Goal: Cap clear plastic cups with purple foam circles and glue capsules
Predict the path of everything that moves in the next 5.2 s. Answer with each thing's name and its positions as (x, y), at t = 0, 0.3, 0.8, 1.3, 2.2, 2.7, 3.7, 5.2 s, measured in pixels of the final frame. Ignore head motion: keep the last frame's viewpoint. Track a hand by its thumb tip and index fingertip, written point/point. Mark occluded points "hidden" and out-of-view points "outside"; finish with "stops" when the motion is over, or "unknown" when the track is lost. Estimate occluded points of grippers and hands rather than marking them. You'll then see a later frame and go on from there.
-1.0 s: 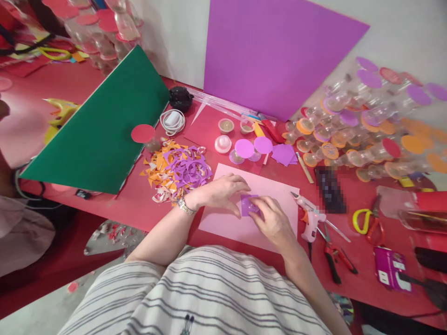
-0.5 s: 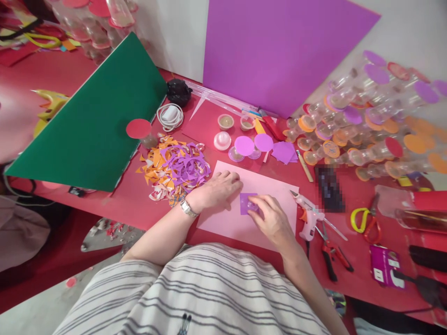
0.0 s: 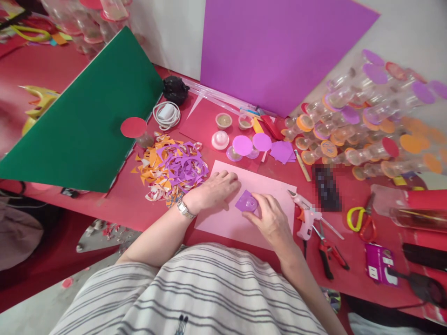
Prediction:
left hand: (227, 210)/(237, 189) (227, 209)/(237, 189) (227, 208)/(238, 189) (227, 209)/(236, 191) (226, 207)/(239, 187) (236, 217)/(246, 194) stops

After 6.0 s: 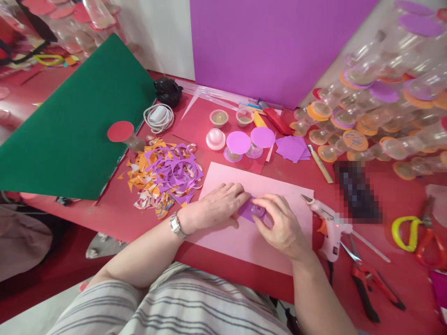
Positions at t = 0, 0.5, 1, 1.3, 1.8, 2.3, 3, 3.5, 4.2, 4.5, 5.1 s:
left hand: (237, 227)/(250, 201) (235, 225)/(248, 198) (235, 222)/(251, 197) (234, 222)/(250, 196) (234, 225)/(249, 197) (241, 191)/(239, 194) (239, 211)/(242, 192) (238, 205)/(241, 194) (240, 211)/(241, 196) stops
right hand: (257, 212)/(249, 202) (261, 208)/(256, 196) (258, 205)/(259, 198) (259, 207)/(258, 195) (260, 205)/(260, 198) (262, 209)/(258, 194) (263, 208)/(257, 198) stops

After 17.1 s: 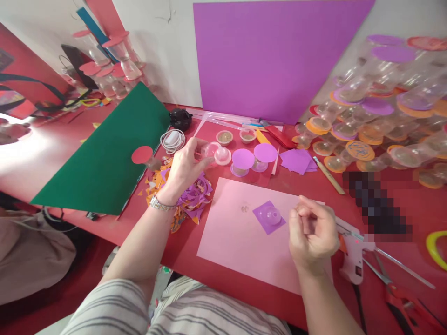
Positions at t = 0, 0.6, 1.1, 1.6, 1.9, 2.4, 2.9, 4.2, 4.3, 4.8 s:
small clear plastic cup: (210, 152) (249, 205) (234, 197) (232, 195) (237, 201) (238, 198) (238, 190) (243, 194) stops
pink hot glue gun: (351, 248) (351, 248) (351, 248) (353, 244) (354, 243) (356, 221) (301, 213) (290, 232) stops
left hand: (214, 155)/(208, 148) (250, 217)/(257, 188) (245, 211)/(230, 206) (241, 206)/(237, 182) (246, 210)/(248, 184) (236, 194)/(243, 183) (234, 175)/(246, 180) (233, 176)/(256, 190) stops
right hand: (291, 211)/(298, 196) (260, 220)/(252, 214) (317, 225)/(316, 212) unknown

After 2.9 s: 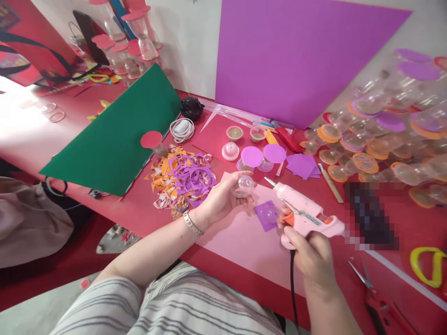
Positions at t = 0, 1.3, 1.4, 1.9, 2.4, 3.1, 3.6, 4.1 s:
small clear plastic cup: (244, 185) (248, 189) (249, 189) stops
pink hot glue gun: (306, 213) (292, 229) (293, 229) (292, 229) (292, 229) (293, 229) stops
left hand: (243, 170)/(252, 177) (242, 171)/(261, 187) (242, 171)/(261, 186) (244, 171)/(260, 187) (244, 171)/(259, 188) stops
right hand: (283, 223)/(278, 214) (277, 239)/(275, 233) (277, 240)/(275, 233) (277, 239)/(274, 234) (276, 238)/(274, 234) (276, 237)/(276, 234) stops

